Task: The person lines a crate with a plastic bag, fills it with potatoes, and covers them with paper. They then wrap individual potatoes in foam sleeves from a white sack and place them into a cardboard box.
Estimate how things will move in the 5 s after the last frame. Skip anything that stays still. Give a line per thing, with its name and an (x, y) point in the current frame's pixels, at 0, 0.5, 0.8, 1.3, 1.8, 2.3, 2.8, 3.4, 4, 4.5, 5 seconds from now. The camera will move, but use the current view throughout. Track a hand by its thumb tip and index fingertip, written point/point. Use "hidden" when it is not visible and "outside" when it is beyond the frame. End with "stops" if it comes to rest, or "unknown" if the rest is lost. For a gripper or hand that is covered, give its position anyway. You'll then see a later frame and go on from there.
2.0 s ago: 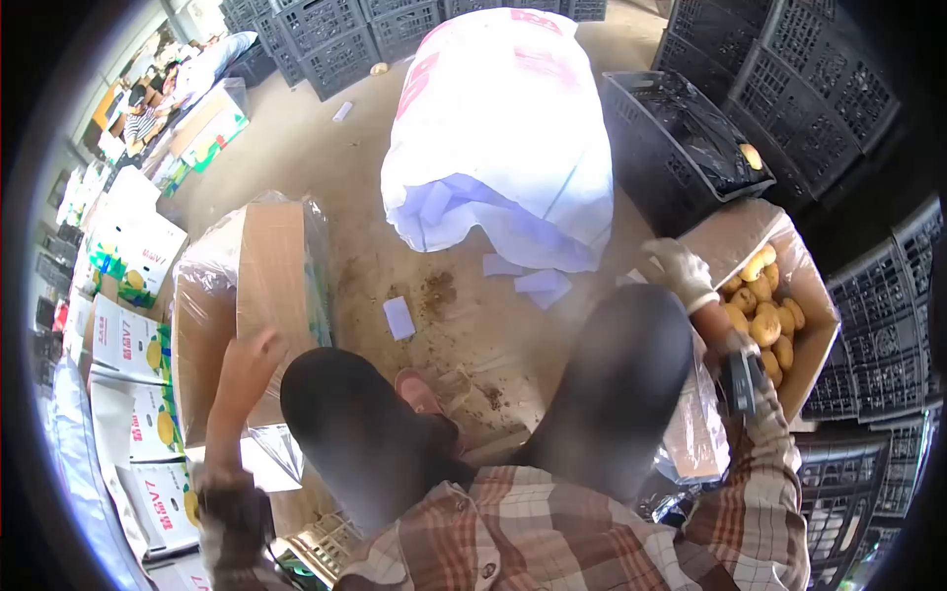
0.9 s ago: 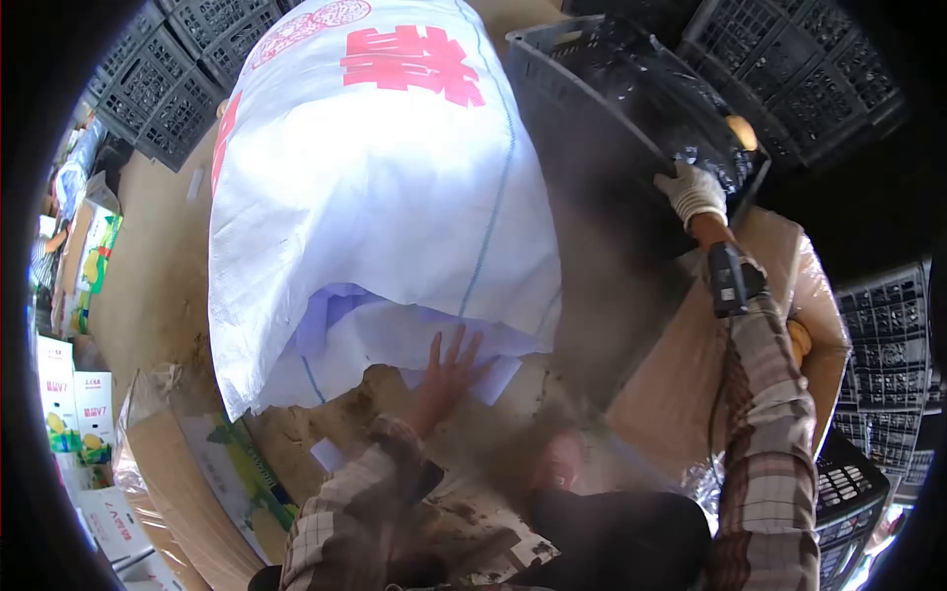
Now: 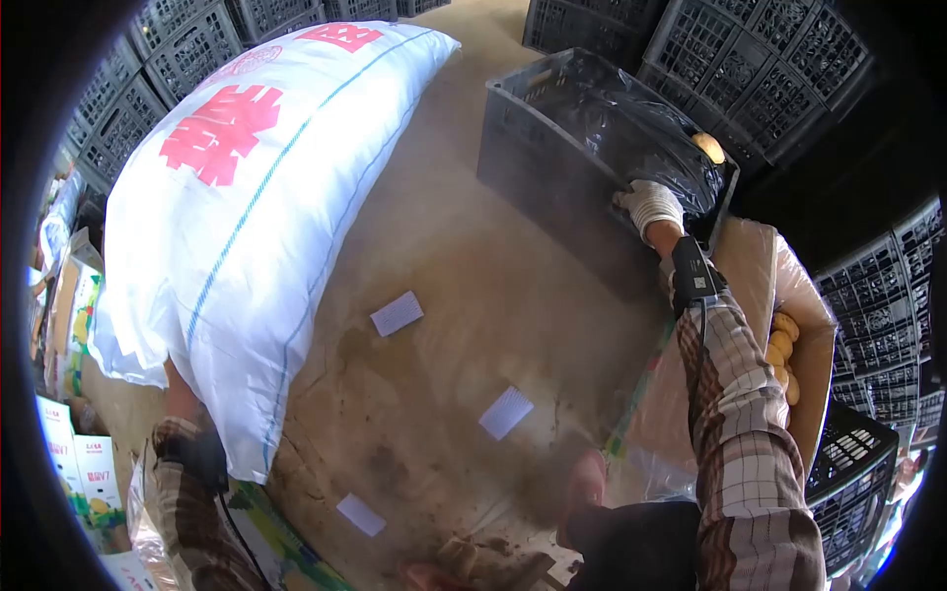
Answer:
white woven sack with red print: (244, 222) (310, 200) (247, 217) stops
black plastic crate: (604, 160) (604, 172) (615, 179) (615, 179) (603, 185) (529, 238) (562, 265) (481, 304) (459, 433) (434, 441) (434, 441)
black plastic bag: (629, 133) (628, 161) (633, 165) (630, 174) (608, 178) (508, 225) (525, 244) (465, 292) (456, 420) (469, 423) (469, 423)
yellow potato: (709, 148) (709, 148) (709, 148) (709, 148) (709, 148) (709, 148) (709, 148) (709, 148) (709, 148) (758, 311) hidden
cardboard box of potatoes: (740, 362) (740, 362) (740, 362) (737, 372) (746, 372) (735, 383) (771, 383) (754, 388) (761, 385) stops
left hand: (204, 363)/(205, 348) (239, 454)/(244, 444) (357, 383)/(371, 369) (563, 187)/(566, 167) (558, 225)/(545, 207) (466, 338)/(464, 311) (633, 390)/(626, 356) (603, 458)/(598, 443) outside (259, 568)/(248, 555) (291, 480)/(299, 474)
right hand: (616, 197)/(628, 193) (609, 219)/(621, 220) (613, 219)/(622, 222) (733, 267)/(755, 255) (747, 256)/(756, 253) (740, 259)/(747, 259) (728, 314)/(731, 301) (706, 300)/(713, 296) (669, 425)/(666, 393) (772, 417)/(766, 378) (396, 411)/(405, 350)

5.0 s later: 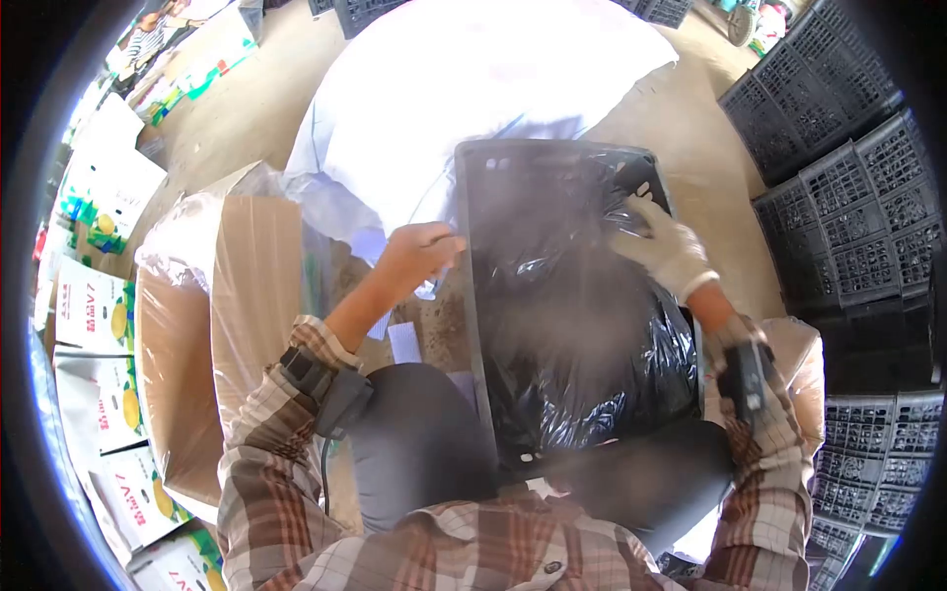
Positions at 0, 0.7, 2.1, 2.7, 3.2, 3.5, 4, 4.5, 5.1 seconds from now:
black plastic bag: (577, 313) (573, 295) (543, 320) (545, 310) (549, 300) (550, 299) (562, 297) (549, 295) (571, 323)
left hand: (459, 249)/(459, 253) (573, 195)/(563, 190) (541, 209)/(536, 171) (542, 201)/(544, 186) (554, 172)/(548, 156) (543, 154)/(538, 151) (576, 149)/(574, 148) (572, 153)/(559, 146) (634, 252)/(633, 243)
right hand: (622, 238)/(631, 216) (665, 182)/(662, 179) (576, 204)/(579, 194) (597, 171)/(597, 173) (611, 168)/(611, 173) (615, 164)/(616, 173) (616, 180)/(612, 167) (594, 169)/(591, 168) (574, 190)/(581, 194)

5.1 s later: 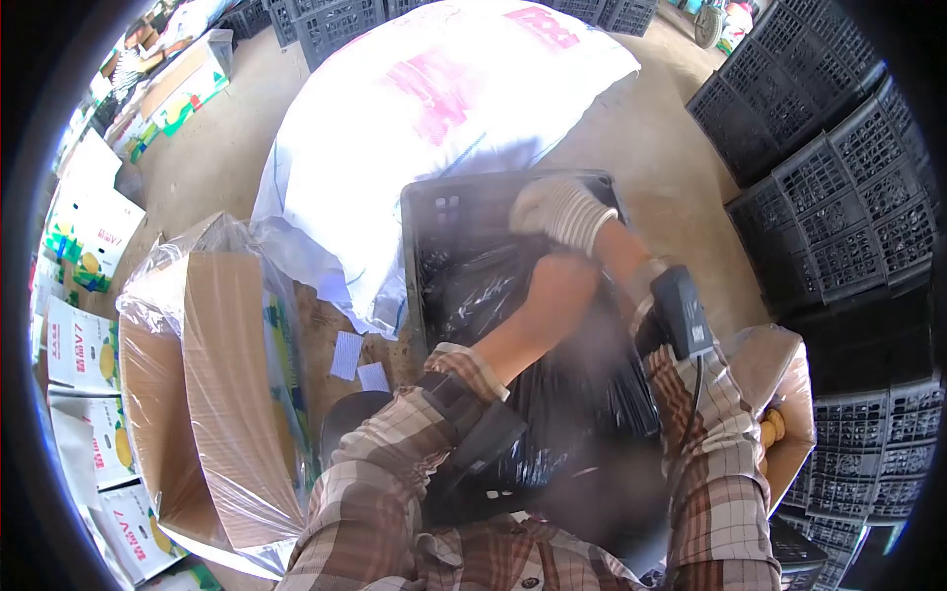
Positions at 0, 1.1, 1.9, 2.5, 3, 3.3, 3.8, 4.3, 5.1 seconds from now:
black plastic bag: (536, 355) (556, 341) (542, 328) (542, 325) (544, 331) (538, 339) (540, 351) (544, 347) (556, 369)
left hand: (589, 284)/(588, 274) (519, 209)/(516, 215) (496, 171)/(497, 175) (492, 160)/(495, 167) (520, 212)/(520, 213) (514, 215)/(510, 208) (529, 238)/(548, 222) (510, 216)/(516, 197) (541, 261)/(538, 248)
right hand: (520, 226)/(529, 228) (564, 205)/(577, 200) (553, 195)/(555, 186) (540, 183)/(547, 181) (562, 171)/(573, 165) (526, 230)/(535, 221) (543, 246)/(547, 250) (569, 375)/(580, 371) (653, 274)/(650, 263)

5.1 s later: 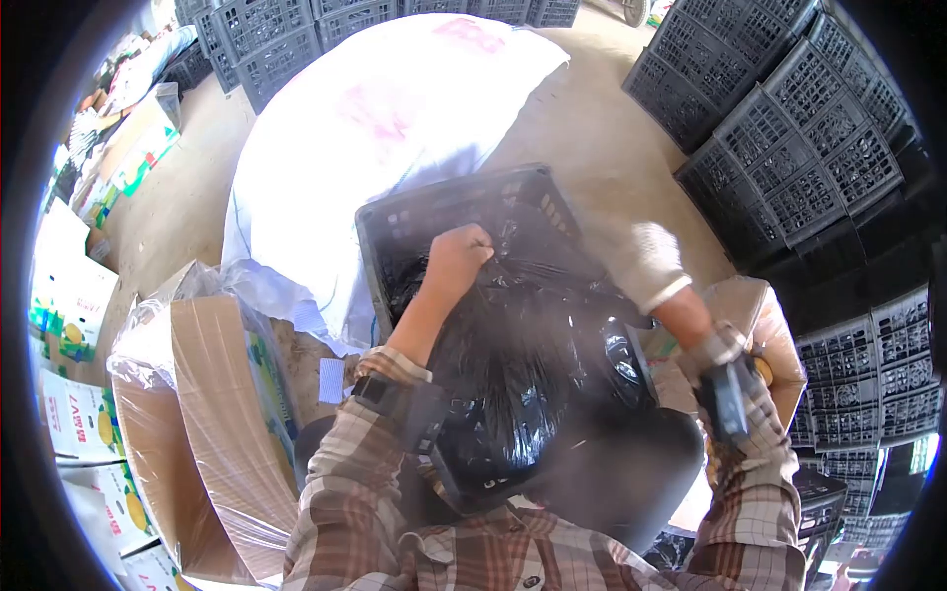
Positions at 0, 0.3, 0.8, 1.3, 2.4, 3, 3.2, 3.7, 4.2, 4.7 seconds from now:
black plastic bag: (521, 352) (496, 349) (511, 326) (516, 328) (504, 336) (510, 337) (512, 334) (511, 329) (501, 344) (522, 381)
left hand: (490, 256)/(486, 244) (457, 240)/(458, 229) (446, 198)/(438, 198) (433, 215)/(433, 219) (460, 224)/(456, 218) (482, 230)/(471, 222) (472, 241)/(462, 232) (424, 263)/(417, 257) (415, 231)/(414, 225) (381, 236)/(369, 229)
right hand: (592, 245)/(589, 237) (506, 240)/(503, 218) (563, 190)/(560, 190) (604, 200)/(598, 187) (512, 215)/(506, 204) (528, 190)/(529, 189) (537, 176)/(542, 176) (482, 183)/(491, 169) (456, 354)/(479, 347) (630, 528)/(641, 517)

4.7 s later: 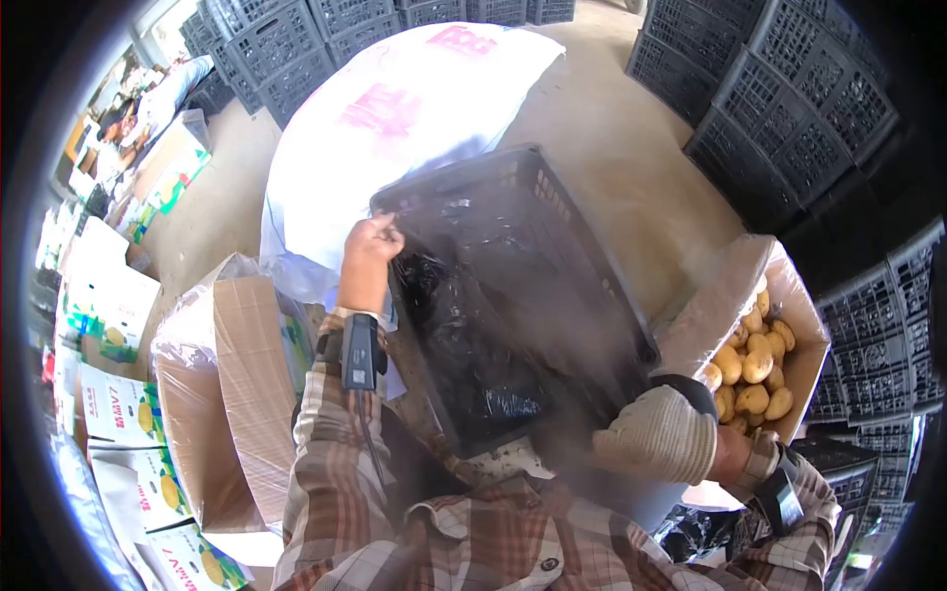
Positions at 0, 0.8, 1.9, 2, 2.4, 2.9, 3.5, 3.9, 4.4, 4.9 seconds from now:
black plastic bag: (503, 318) (517, 365) (501, 359) (495, 345) (498, 344) (504, 385) (518, 341) (516, 329) (511, 316) (498, 285)
left hand: (391, 215)/(381, 211) (477, 498)/(463, 495) (349, 281)/(349, 281) (337, 271)/(336, 273) (340, 261)/(341, 255) (450, 511)/(438, 494) (484, 489)/(496, 465) (498, 464)/(502, 448) (441, 361)/(435, 322) (374, 162)/(379, 163)
right hand: (605, 458)/(618, 447) (480, 376)/(477, 344) (427, 484)/(430, 486) (454, 515)/(457, 503) (524, 521)/(520, 508) (601, 451)/(608, 433) (673, 360)/(667, 350) (639, 302)/(632, 283) (581, 248)/(581, 230) (585, 181)/(586, 179)

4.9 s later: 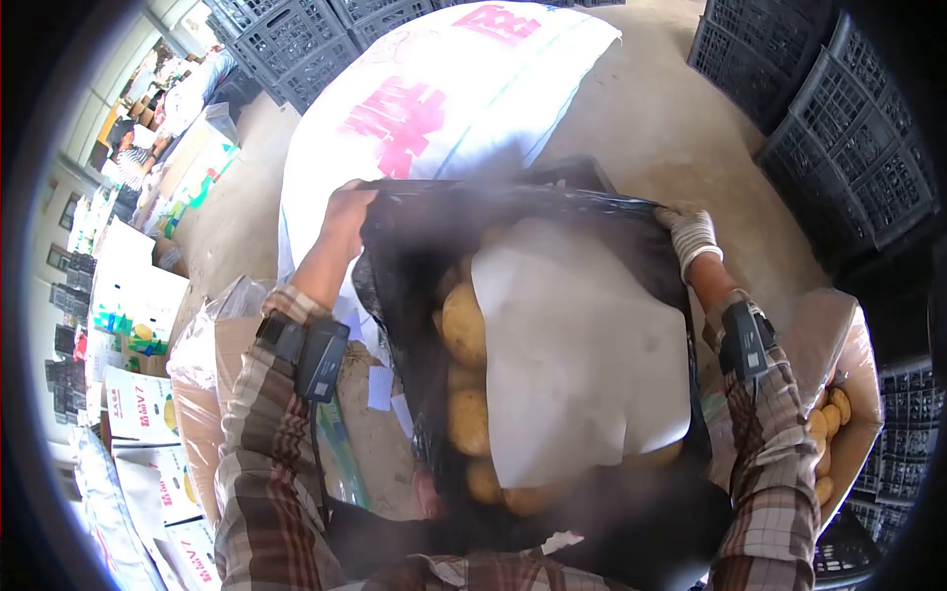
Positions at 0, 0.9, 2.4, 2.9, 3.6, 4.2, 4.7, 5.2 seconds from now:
white paper sheet: (577, 355) (577, 355) (567, 330) (439, 385) hidden hidden hidden hidden
empty plastic-lined cardboard box: (219, 369) (219, 369) (219, 369) (219, 369) (219, 369) (245, 445) (254, 429) (259, 418)
pale purple foam sleeves: (389, 399) (389, 399) (389, 399) (389, 399) (389, 399) (389, 382) (302, 388) (611, 431)
left hand: (379, 186)/(386, 185) (396, 204)/(386, 191) (429, 424)/(425, 413) (442, 519)/(384, 534) outside (270, 511)/(240, 481) (255, 428)/(248, 408) (255, 421)/(248, 404)
right hand: (653, 212)/(654, 207) (610, 169)/(605, 158) (617, 368)/(616, 304) (472, 508)/(459, 491) (374, 424)/(371, 392) (398, 404)/(381, 391) (315, 375)/(312, 360) (617, 435)/(614, 422)

